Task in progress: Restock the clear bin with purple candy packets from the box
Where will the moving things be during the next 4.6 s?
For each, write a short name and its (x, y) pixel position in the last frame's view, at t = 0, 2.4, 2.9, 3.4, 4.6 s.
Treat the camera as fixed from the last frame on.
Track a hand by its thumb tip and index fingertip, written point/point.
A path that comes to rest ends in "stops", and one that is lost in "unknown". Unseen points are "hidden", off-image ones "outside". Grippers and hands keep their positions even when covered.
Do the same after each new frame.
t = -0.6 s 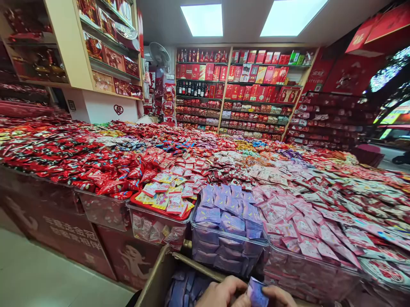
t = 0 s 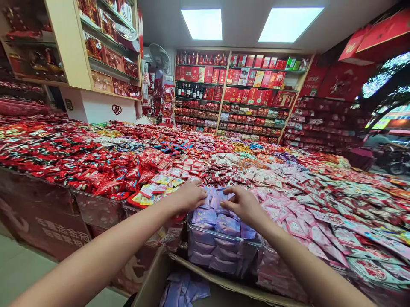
purple candy packet: hidden hidden (238, 295) (243, 303) (240, 299)

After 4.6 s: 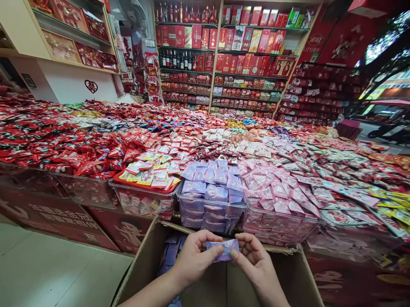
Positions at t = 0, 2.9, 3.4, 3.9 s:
left hand: (224, 248)/(223, 244) (204, 243)/(208, 243) (206, 245)/(211, 239) (208, 229)/(208, 238)

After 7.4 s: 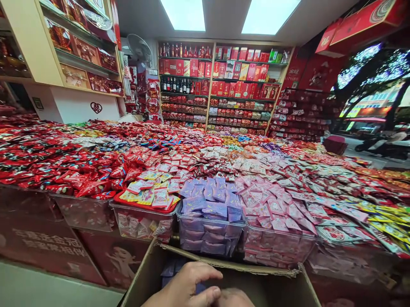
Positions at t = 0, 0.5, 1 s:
left hand: (217, 299)/(224, 281) (233, 238)/(239, 249) (230, 252)/(227, 238)

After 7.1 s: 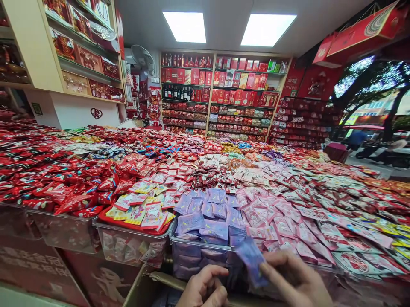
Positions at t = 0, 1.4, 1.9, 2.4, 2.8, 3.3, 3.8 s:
purple candy packet: hidden hidden hidden hidden outside (236, 300) (245, 292)
left hand: (224, 289)/(228, 275) (228, 289)/(228, 289) (227, 287)/(227, 287) (231, 299)/(234, 290) (234, 294)/(235, 288) outside/(238, 301) (228, 277)/(233, 270)

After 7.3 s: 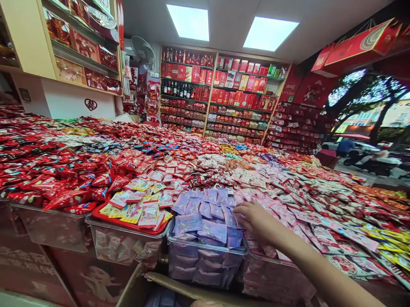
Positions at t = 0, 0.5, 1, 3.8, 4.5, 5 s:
right hand: (238, 218)/(232, 217) (215, 213)/(212, 213) (214, 216)/(210, 216) outside outside outside/(252, 306)

